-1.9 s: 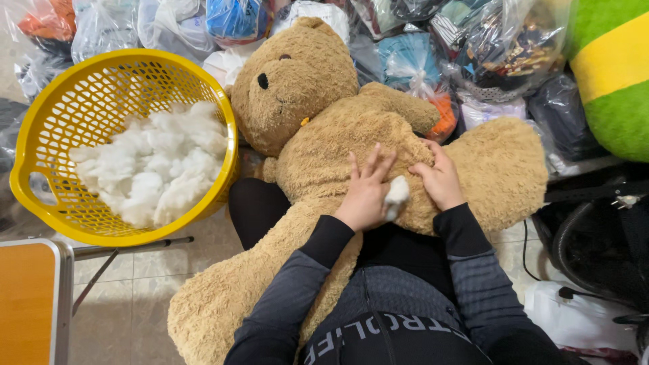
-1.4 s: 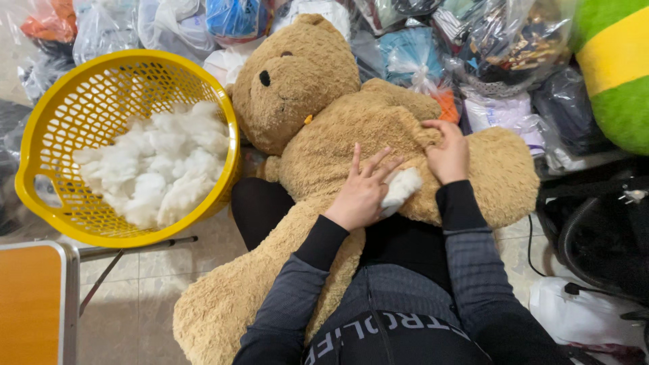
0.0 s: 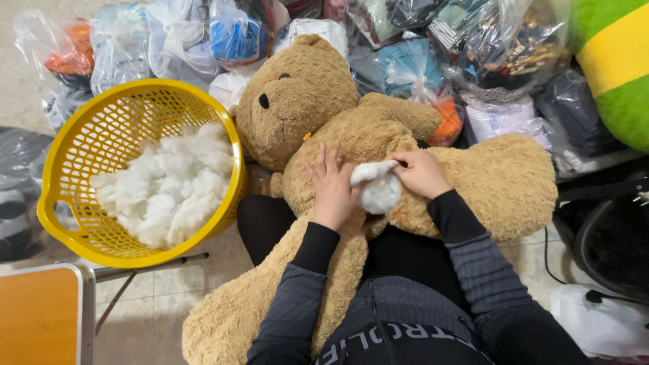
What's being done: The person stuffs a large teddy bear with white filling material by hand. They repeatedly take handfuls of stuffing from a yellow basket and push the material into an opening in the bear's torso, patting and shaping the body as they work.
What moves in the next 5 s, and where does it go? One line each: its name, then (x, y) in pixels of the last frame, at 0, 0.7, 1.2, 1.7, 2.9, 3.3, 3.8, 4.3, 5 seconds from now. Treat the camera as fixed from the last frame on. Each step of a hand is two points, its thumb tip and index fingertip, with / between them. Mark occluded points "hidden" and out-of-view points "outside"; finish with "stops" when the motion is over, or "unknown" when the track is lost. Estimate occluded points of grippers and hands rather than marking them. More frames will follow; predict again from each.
large tan teddy bear: (350, 152) (349, 155) (349, 156) (354, 156) (356, 156) (351, 160) stops
clump of white stuffing: (376, 186) (370, 193) (359, 192) (358, 191) (354, 188) (280, 170) hidden hidden hidden
left hand: (361, 181)/(354, 174) (347, 180)/(355, 170) (329, 178)/(337, 167) (318, 180)/(328, 162) (324, 182)/(336, 164) (269, 172)/(264, 154) (167, 174)/(101, 224) (364, 195)/(361, 166) (375, 201)/(380, 192)
right hand: (392, 167)/(387, 161) (372, 188)/(372, 172) (368, 185)/(364, 175) (377, 192)/(365, 168) (387, 169)/(386, 162) (388, 168)/(386, 163) (389, 168)/(388, 161) (387, 163)/(387, 157) (392, 159)/(391, 152)

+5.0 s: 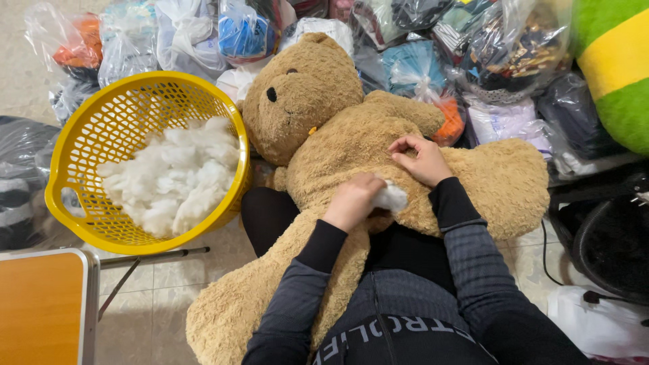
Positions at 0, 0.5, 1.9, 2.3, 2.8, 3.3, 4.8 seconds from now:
clump of white stuffing: (390, 197) (392, 194) (326, 171) (239, 145) hidden hidden hidden
clump of white stuffing: hidden hidden (394, 196) (394, 196) (394, 196) (401, 191) (380, 187)
left hand: (376, 197)/(382, 188) (382, 200)/(384, 178) (312, 182)/(312, 169) (238, 154)/(230, 157) (305, 160)/(300, 149) (399, 206)/(397, 181) (379, 184)/(373, 166)
right hand: (394, 156)/(393, 149) (393, 167)/(398, 168) (396, 163)/(405, 161) (397, 172)/(402, 167) (409, 176)/(440, 141) (419, 162)/(433, 162) (416, 149)/(419, 133)

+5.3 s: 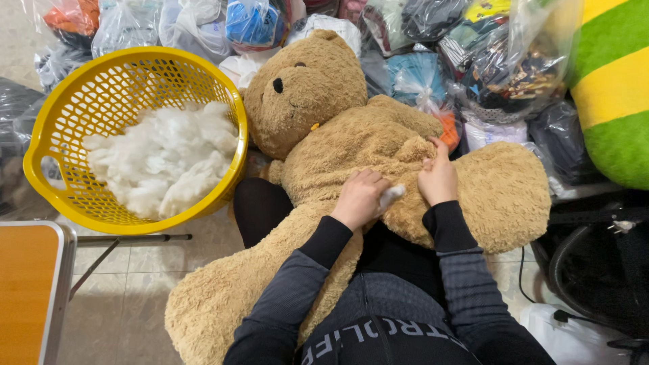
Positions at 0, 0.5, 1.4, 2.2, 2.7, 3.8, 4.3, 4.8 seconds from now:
clump of white stuffing: (390, 196) (374, 196) (388, 196) (357, 183) (350, 172) (341, 179) (308, 159) (172, 134)
left hand: (393, 196)/(387, 189) (360, 188)/(366, 182) (379, 201)/(384, 193) (350, 179)/(353, 167) (330, 170)/(335, 160) (355, 187)/(353, 164) (308, 155)/(303, 141) (189, 145)/(153, 152)
right hand: (430, 162)/(433, 138) (389, 171)/(407, 154) (408, 161)/(421, 152) (358, 202)/(358, 161) (374, 183)/(375, 182) (352, 177)/(343, 170) (366, 190)/(367, 165) (391, 193)/(387, 189)

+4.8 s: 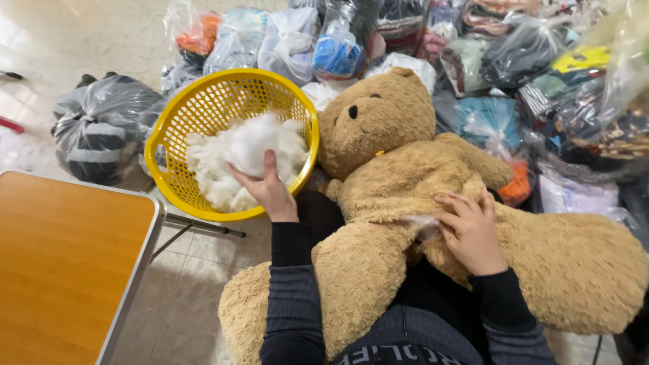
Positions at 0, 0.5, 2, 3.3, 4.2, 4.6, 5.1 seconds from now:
clump of white stuffing: hidden hidden hidden hidden (420, 221) (414, 212) (429, 236)
left hand: (265, 155)/(235, 157) (354, 171)/(350, 152) (276, 171)/(250, 163) (416, 233)/(427, 218) (410, 217)/(412, 214) (385, 203)/(385, 203) (425, 236)/(450, 216)
right hand: (440, 224)/(437, 219) (449, 227)/(442, 225) (436, 237)/(438, 206) (446, 215)/(447, 202) (425, 260)/(445, 198) (446, 241)/(468, 199) (442, 238)/(458, 194)

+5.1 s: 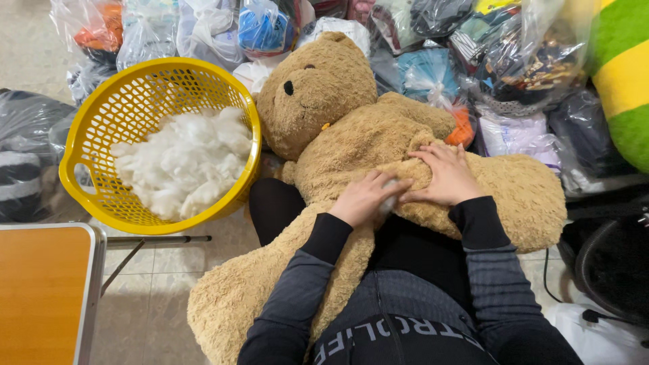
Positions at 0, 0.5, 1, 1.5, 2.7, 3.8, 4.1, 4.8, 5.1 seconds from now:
large tan teddy bear: (359, 161) (356, 162) (351, 164) (350, 164) (355, 180) (359, 157) stops
clump of white stuffing: (388, 202) (324, 156) (326, 160) (350, 159) (181, 151) hidden hidden hidden hidden
pile of white stuffing: (185, 163) (185, 163) (185, 163) (185, 163) (185, 163) (181, 165) (181, 159) (157, 148) (181, 148)
left hand: (385, 202)/(405, 178) (316, 165)/(324, 153) (321, 165)/(324, 152) (349, 164)/(344, 147) (207, 155)/(153, 158) (212, 187)/(198, 165) (177, 154)/(180, 146) (201, 128)/(185, 112) (266, 117)/(257, 97)
right hand: (402, 201)/(411, 155) (385, 204)/(395, 183) (385, 204)/(386, 205) (384, 158)/(380, 153) (355, 178)/(356, 151) (226, 184)/(189, 157) (214, 153)/(212, 150) (232, 162)/(211, 130) (290, 160)/(279, 119)

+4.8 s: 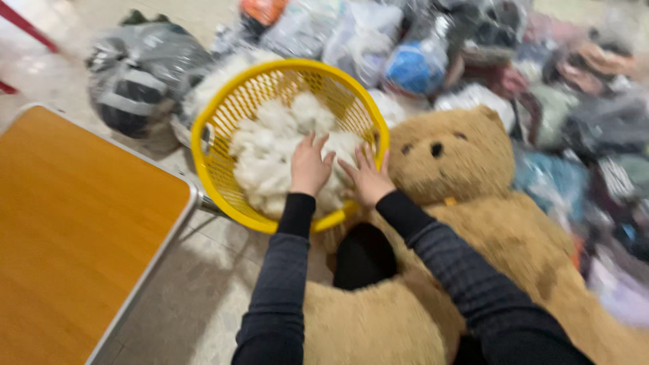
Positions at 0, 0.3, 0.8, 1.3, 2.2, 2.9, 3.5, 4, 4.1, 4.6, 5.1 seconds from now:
large tan teddy bear: (477, 253) (477, 253) (471, 253) (470, 252) (468, 249) (470, 250) (471, 249) (476, 252) (473, 249) (463, 251) (473, 254)
clump of white stuffing: hidden hidden hidden hidden hidden hidden (506, 316) (484, 272) (485, 271) hidden hidden
pile of white stuffing: (289, 157) (308, 166) stops
left hand: (332, 153)/(326, 134) (420, 190)/(422, 168) (510, 311)/(515, 306) (524, 306)/(534, 305) (516, 322)/(527, 310) (511, 331)/(510, 326) (483, 305)/(502, 306) (477, 276)/(479, 263) (480, 272)/(476, 262) (386, 206)/(331, 197) (507, 330)/(512, 324)
right hand: (343, 196)/(338, 158) (415, 235)/(424, 191) (525, 301)/(560, 275) (527, 331)/(563, 296) (548, 323)/(563, 285) (537, 325)/(564, 292) (571, 329)/(556, 299) (525, 324)/(529, 318) (502, 334)/(521, 325) (519, 340)/(537, 337) (529, 332)/(533, 331)

